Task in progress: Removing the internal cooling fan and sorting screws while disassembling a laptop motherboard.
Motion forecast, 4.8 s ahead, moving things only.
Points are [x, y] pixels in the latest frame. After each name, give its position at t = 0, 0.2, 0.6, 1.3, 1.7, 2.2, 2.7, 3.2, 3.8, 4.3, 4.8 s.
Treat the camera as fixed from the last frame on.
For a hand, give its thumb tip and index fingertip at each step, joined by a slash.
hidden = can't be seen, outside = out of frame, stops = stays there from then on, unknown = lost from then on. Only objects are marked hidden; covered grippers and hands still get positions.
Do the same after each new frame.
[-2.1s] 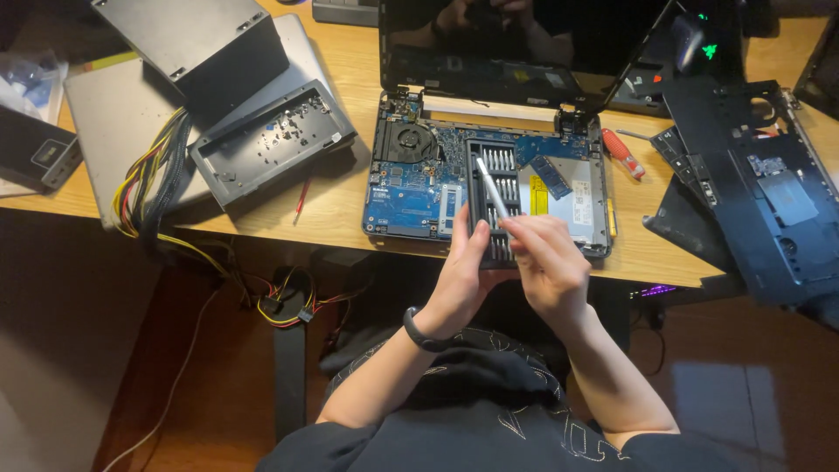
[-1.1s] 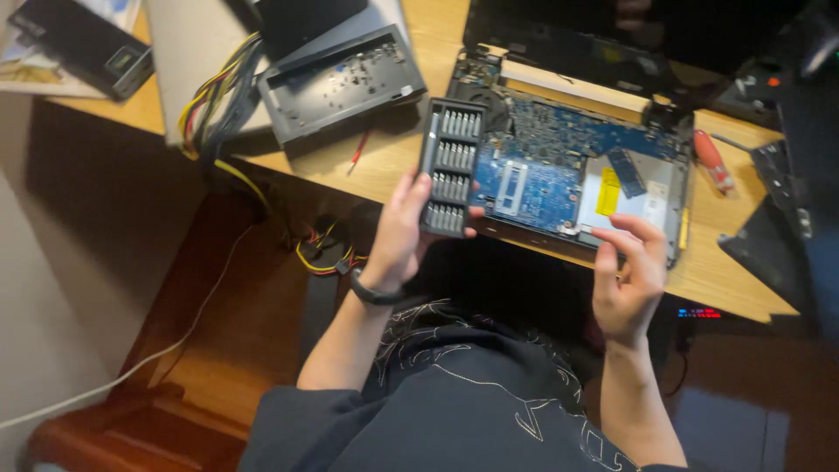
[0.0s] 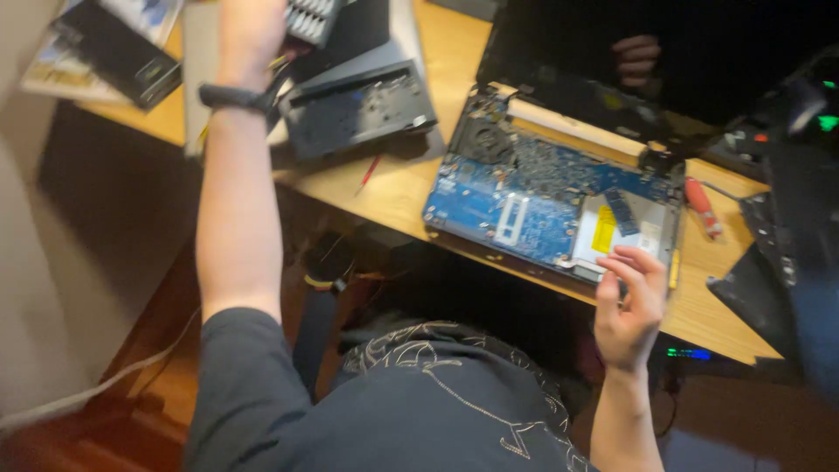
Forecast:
screwdriver bit case: [309, 18] [290, 4] [276, 1] [410, 47] [452, 53] [447, 36] [445, 30] [454, 47] [432, 66] stops
silver screwdriver handle: [297, 12] outside outside hidden hidden hidden hidden hidden hidden hidden hidden
blue RAM stick: [621, 211] [621, 211] [621, 211] [621, 211] [621, 211] [621, 211] [621, 211] [621, 211] [621, 211] [625, 217] [749, 173]
left hand: outside/[296, 8] outside [270, 7]/outside [409, 80]/[391, 18] [448, 73]/[441, 62] [452, 74]/[443, 52] [445, 78]/[442, 43] [446, 86]/[451, 68] [486, 148]/[489, 124] [534, 262]/[555, 234] [536, 263]/[556, 237]
right hand: [607, 271]/[603, 260] [597, 271]/[593, 259] [588, 273]/[586, 262] [605, 269]/[599, 259] [602, 277]/[597, 266] [602, 276]/[600, 267] [606, 278]/[604, 268] [612, 280]/[609, 268] [629, 254]/[637, 241] [620, 233]/[629, 228] [762, 173]/[757, 171]

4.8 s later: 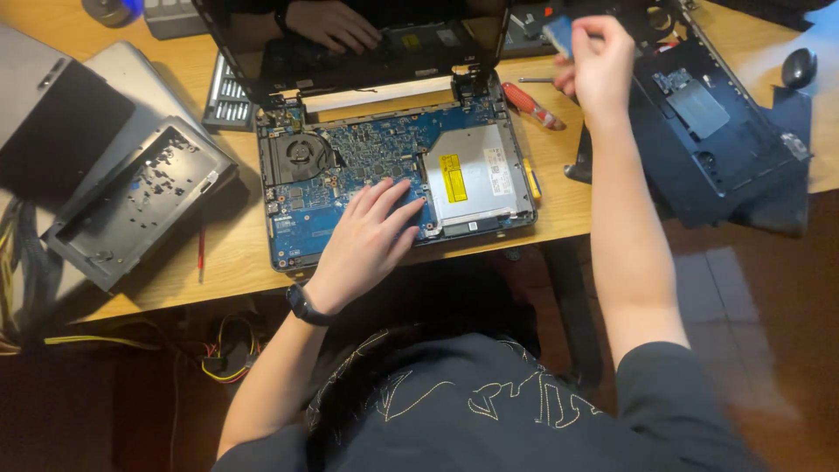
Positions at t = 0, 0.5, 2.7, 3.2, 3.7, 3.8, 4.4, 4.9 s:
black tray of memory modules: hidden hidden hidden [546, 26] [546, 26] [546, 26] [556, 29] [568, 13]
black laptop palm rest cover: [695, 111] [695, 111] [695, 111] [695, 111] [695, 111] [695, 111] [735, 97] [743, 90]
left hand: [414, 233]/[418, 199] [413, 232]/[416, 199] [406, 227]/[410, 189] [406, 224]/[412, 187] [556, 123]/[565, 85] [554, 91]/[563, 53] [555, 53]/outside [559, 50]/outside
right hand: [573, 28]/[569, 28] [505, 22]/outside unknown

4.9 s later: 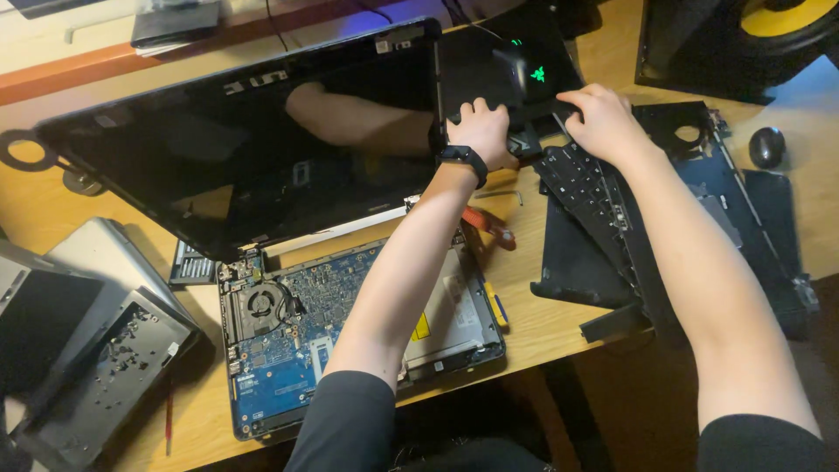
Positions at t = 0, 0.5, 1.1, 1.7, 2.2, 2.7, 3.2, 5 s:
black tray of memory modules: [511, 142] [517, 140] [497, 119] [497, 102] [518, 141] [530, 224] [506, 248] [506, 243]
black laptop palm rest cover: [701, 210] [704, 212] [713, 217] [715, 228] [729, 227] [694, 230] [708, 232] hidden
left hand: [512, 171]/[499, 122] [512, 170]/[501, 109] [501, 149]/[481, 115] [520, 134]/[474, 85] [562, 172]/[539, 96] [539, 277]/[590, 202] [499, 306]/[563, 241] [505, 304]/[575, 254]
right hand: [572, 116]/[559, 95] [553, 118]/[557, 92] [569, 103]/[571, 82] [586, 112]/[587, 88] [597, 108]/[600, 88] [642, 225]/[638, 199] [637, 289]/[640, 249] unknown

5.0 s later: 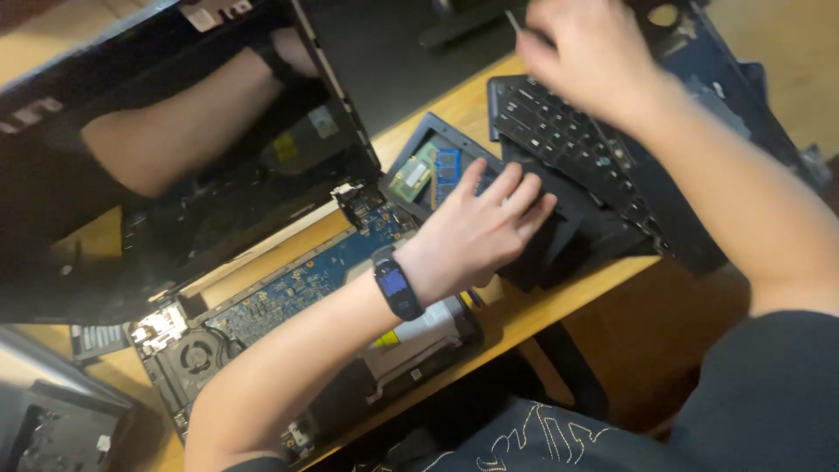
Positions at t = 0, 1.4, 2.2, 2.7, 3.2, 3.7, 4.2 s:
black tray of memory modules: [465, 194] [508, 178] stops
left hand: [481, 265]/[549, 192] [442, 246]/[483, 200] [300, 370]/[278, 353] [329, 404]/[296, 385] [294, 400]/[277, 387] [251, 416]/[244, 405] [229, 352]/[229, 327]

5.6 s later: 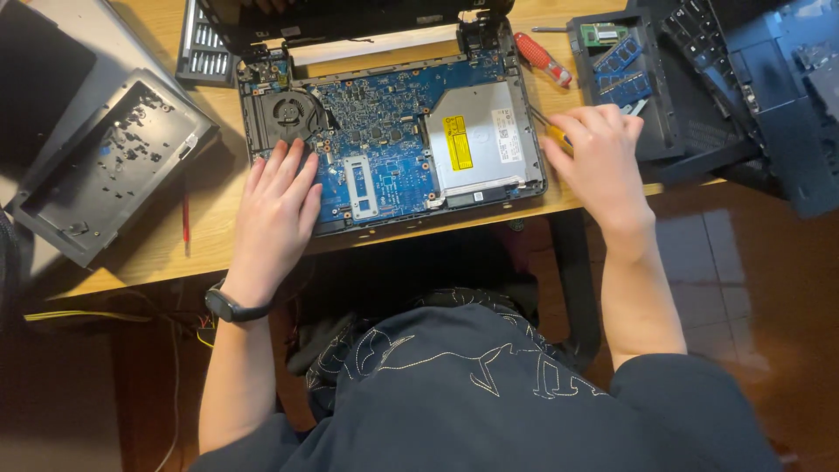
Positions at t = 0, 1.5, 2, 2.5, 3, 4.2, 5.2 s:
yellow-handled screwdriver: [553, 130] [391, 105] [389, 111] [388, 117] [384, 114] [386, 108] [380, 112]
left hand: [318, 187]/[312, 155] [327, 131]/[317, 110] [321, 125]/[317, 114] [314, 123]/[311, 115] [331, 150]/[321, 139] [407, 223]/[373, 159] [411, 222]/[375, 159]
right hand: [550, 138]/[552, 121] [384, 117]/[368, 104] [382, 124]/[365, 110] [380, 128]/[362, 115] [380, 128]/[362, 114] [376, 121]/[361, 112] [383, 121]/[361, 112]

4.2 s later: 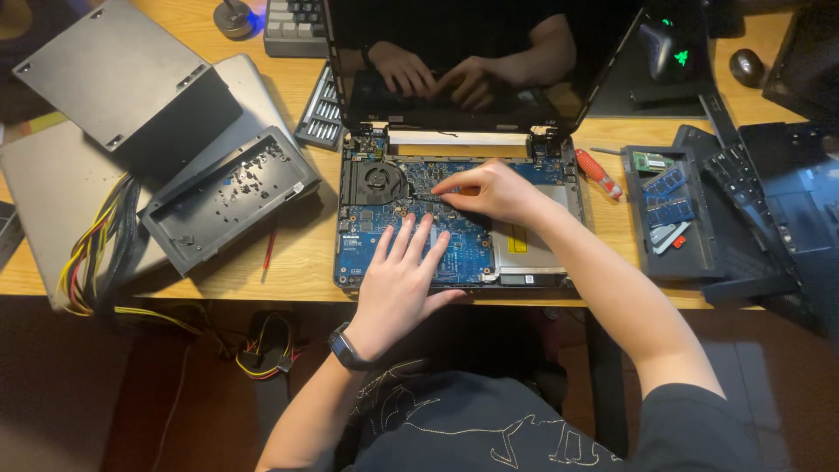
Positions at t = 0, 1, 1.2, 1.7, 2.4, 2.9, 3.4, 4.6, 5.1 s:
yellow-handled screwdriver: [459, 193] [454, 195] [450, 194] [453, 189] [448, 194] [439, 204] [441, 201] [437, 191] [447, 178]
left hand: [459, 293]/[443, 232] [463, 293]/[446, 232] [462, 292]/[446, 231] [464, 292]/[447, 231] [374, 218]/[386, 196] [407, 255]/[397, 225] stops
right hand: [448, 201]/[436, 191] [453, 202]/[437, 192] [447, 201]/[435, 190] [449, 196]/[439, 185] [445, 202]/[434, 191] [435, 210]/[425, 201] [437, 210]/[424, 201] [429, 201]/[419, 190] [428, 182]/[422, 170]

